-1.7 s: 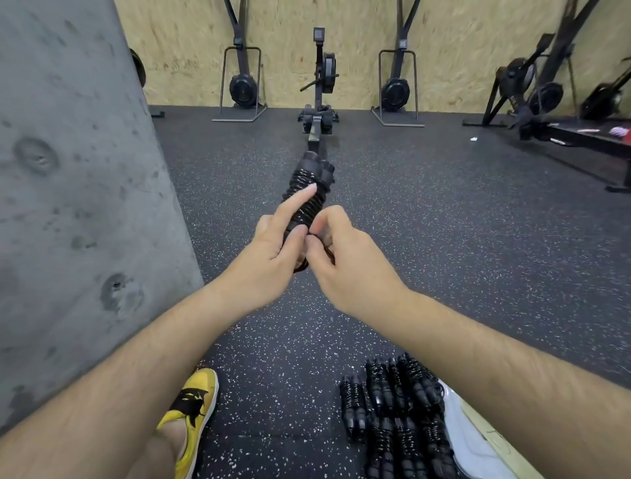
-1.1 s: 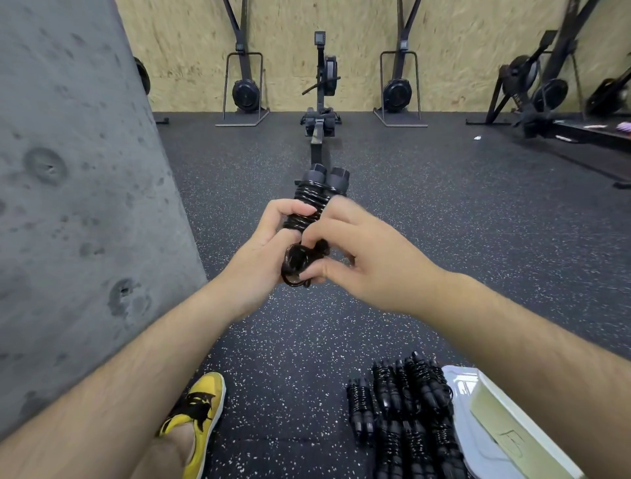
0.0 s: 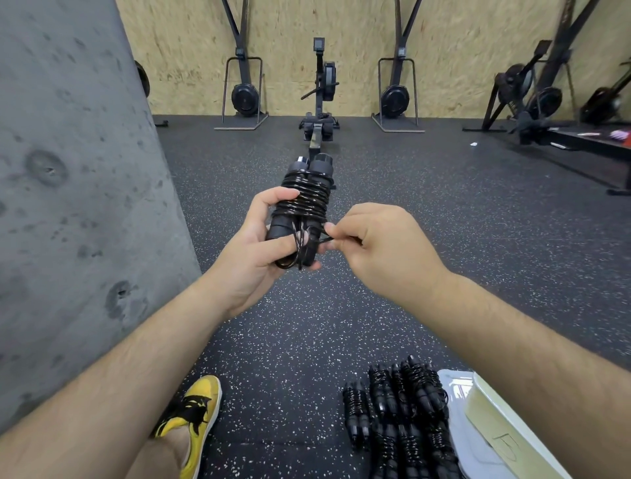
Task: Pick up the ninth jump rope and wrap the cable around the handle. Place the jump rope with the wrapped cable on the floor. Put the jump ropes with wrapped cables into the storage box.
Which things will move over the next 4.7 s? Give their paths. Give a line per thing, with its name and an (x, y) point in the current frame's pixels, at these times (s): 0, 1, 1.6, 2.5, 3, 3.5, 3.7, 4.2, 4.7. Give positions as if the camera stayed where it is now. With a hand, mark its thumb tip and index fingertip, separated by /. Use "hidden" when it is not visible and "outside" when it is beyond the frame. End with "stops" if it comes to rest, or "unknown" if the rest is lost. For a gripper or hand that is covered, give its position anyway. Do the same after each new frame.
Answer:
black wrapped jump rope: (303, 210) (307, 217) (314, 232) (331, 243) (341, 323) (355, 441) (357, 459) hidden hidden
left hand: (306, 241)/(299, 199) (305, 248)/(307, 201) (322, 278)/(320, 227) (326, 259)/(321, 228) (349, 343)/(340, 300) (353, 457)/(348, 428) outside/(347, 449) (383, 411)/(387, 422) (510, 413)/(512, 400)
right hand: (331, 232)/(337, 248) (315, 240)/(322, 249) (301, 245)/(288, 245) (353, 245)/(341, 245) (339, 321)/(352, 303) (358, 447)/(366, 422) (362, 467)/(366, 440) (393, 410)/(390, 417) (522, 421)/(521, 409)

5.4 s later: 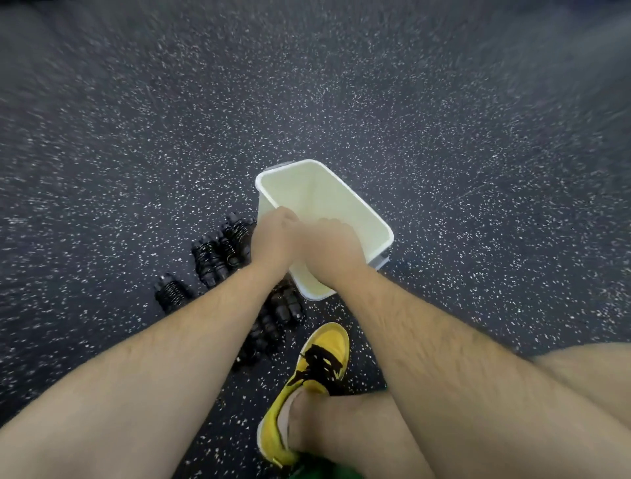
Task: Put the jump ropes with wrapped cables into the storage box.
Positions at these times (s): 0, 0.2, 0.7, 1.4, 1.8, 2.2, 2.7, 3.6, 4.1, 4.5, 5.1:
black wrapped jump rope: hidden hidden hidden hidden hidden hidden hidden (25, 389) (67, 366) (88, 360) (84, 382)
cream plastic storage box: (323, 225) (273, 208) (20, 320) (37, 398) (45, 413) (76, 430) stops
left hand: (302, 225)/(298, 222) (232, 233)/(228, 227) outside outside (62, 406)/(47, 381) (170, 372)/(175, 349) (173, 370)/(181, 341) (30, 410)/outside (53, 378)/(43, 359) (71, 372)/(72, 347) (92, 388)/(77, 374)
right hand: (309, 237)/(312, 236) (266, 237)/(270, 226) (114, 310)/(85, 274) (85, 402)/(84, 365) (127, 383)/(133, 360) (187, 393)/(190, 367) (174, 392)/(187, 374) (55, 412)/(28, 359) (85, 358)/(68, 343) (103, 354)/(90, 338) (94, 381)/(99, 366)

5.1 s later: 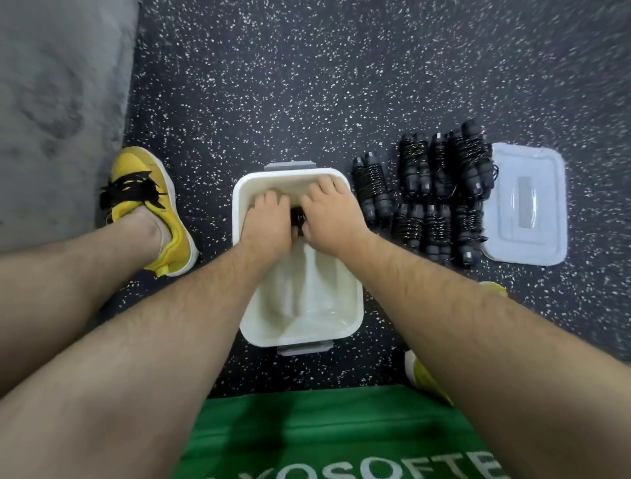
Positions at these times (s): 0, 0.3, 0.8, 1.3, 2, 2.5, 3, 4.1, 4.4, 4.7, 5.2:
black wrapped jump rope: (373, 189) (373, 189) (382, 189) (390, 179) (322, 243) (301, 247) (299, 254) (304, 261) stops
left hand: (293, 225)/(283, 205) (347, 182)/(342, 176) (369, 196)/(385, 170) (383, 196)/(393, 166) (307, 268)/(303, 222) (286, 268)/(283, 239) (286, 272)/(288, 244) (409, 221)/(407, 212) (424, 246)/(409, 220) (424, 248)/(392, 216) (421, 251)/(430, 199)
right hand: (310, 223)/(314, 211) (383, 186)/(388, 178) (391, 214)/(399, 200) (383, 206)/(408, 172) (343, 272)/(337, 227) (316, 265)/(314, 236) (308, 268)/(309, 239) (427, 224)/(425, 223) (430, 248)/(431, 237) (430, 253)/(429, 231) (433, 251)/(448, 200)

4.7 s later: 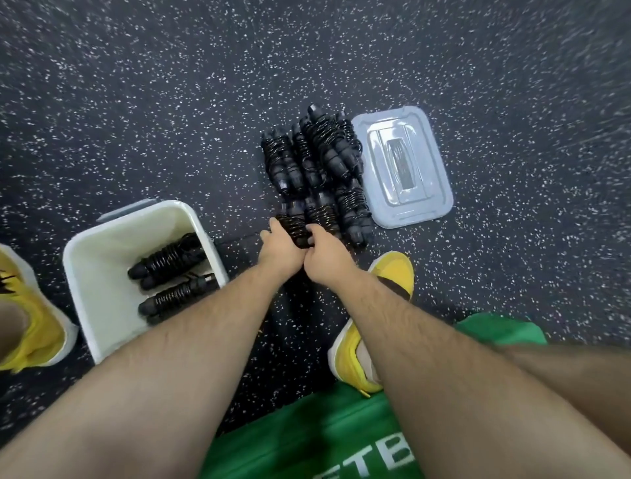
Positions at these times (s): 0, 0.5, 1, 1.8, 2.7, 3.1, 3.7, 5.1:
black wrapped jump rope: (297, 231) (282, 222) (165, 304) (208, 329) stops
black wrapped jump rope: (324, 215) (324, 215) (324, 215) (324, 215) (324, 215) (324, 215) (326, 228) (147, 266)
left hand: (311, 243)/(274, 221) (280, 256)/(273, 200) (150, 354)/(131, 297) (191, 350)/(184, 319) (172, 299)/(171, 286) (283, 252)/(275, 221) (307, 231)/(336, 199) (130, 296)/(115, 248)
right hand: (311, 249)/(309, 225) (292, 252)/(289, 196) (178, 343)/(170, 289) (207, 346)/(199, 312) (197, 292)/(202, 279) (290, 255)/(302, 236) (313, 252)/(338, 227) (174, 279)/(138, 235)

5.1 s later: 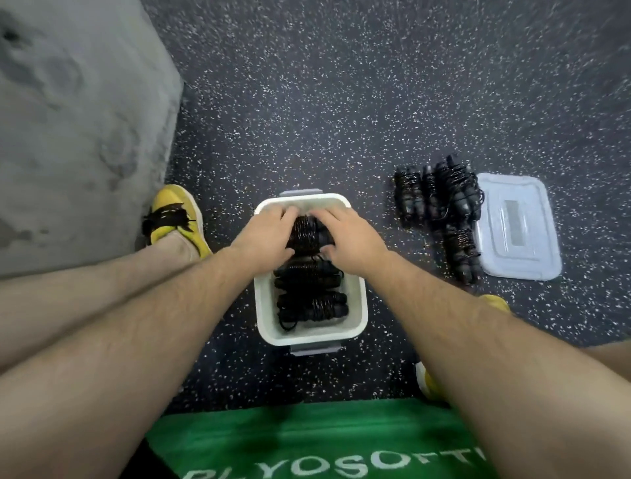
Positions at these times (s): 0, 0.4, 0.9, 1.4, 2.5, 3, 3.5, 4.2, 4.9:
black wrapped jump rope: (461, 253) (461, 253) (461, 253) (461, 253) (441, 237) (328, 241) (312, 266) stops
left hand: (290, 253)/(293, 215) (285, 239)/(290, 220) (311, 230)/(305, 217) (428, 238)/(432, 214) (432, 246)/(445, 208) (316, 266)/(315, 221) (299, 282)/(293, 253) (313, 267)/(306, 243) (409, 211)/(422, 183)
right hand: (325, 251)/(314, 210) (322, 240)/(311, 215) (328, 233)/(328, 219) (437, 237)/(455, 223) (451, 265)/(461, 237) (344, 269)/(343, 219) (326, 280)/(323, 251) (334, 262)/(330, 236) (420, 214)/(434, 194)

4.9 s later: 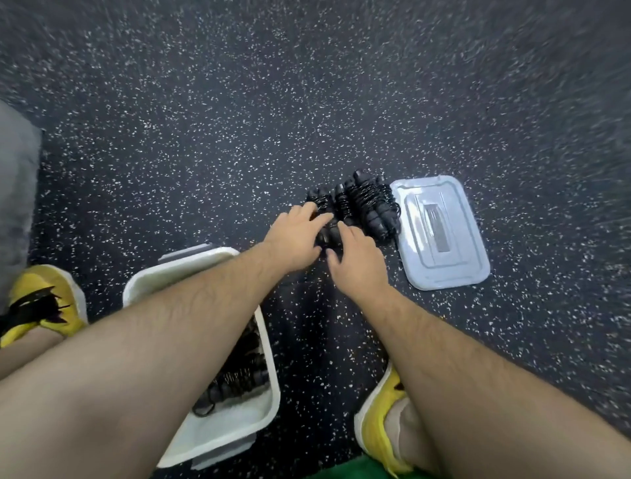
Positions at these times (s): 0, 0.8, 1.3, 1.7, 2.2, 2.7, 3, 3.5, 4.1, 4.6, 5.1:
black wrapped jump rope: (324, 223) (317, 232) (229, 306) (225, 376) stops
black wrapped jump rope: (373, 206) (373, 206) (373, 206) (373, 206) (373, 206) (373, 206) (373, 206) (370, 206) (305, 225) (198, 298) (206, 296)
left hand: (319, 245)/(328, 210) (311, 250)/(306, 216) (227, 355)/(210, 293) (222, 420)/(204, 375) (225, 404)/(206, 362) (247, 324)/(247, 287) (323, 269)/(323, 225) (353, 211)/(380, 177) (294, 244)/(298, 208) (190, 331)/(178, 277) (192, 321)/(182, 276)
right hand: (330, 249)/(342, 222) (314, 253)/(331, 216) (235, 352)/(231, 289) (230, 421)/(225, 362) (242, 389)/(226, 355) (263, 320)/(261, 298) (343, 267)/(352, 247) (364, 225)/(385, 202) (321, 253)/(323, 214) (218, 325)/(197, 276) (227, 318)/(207, 280)

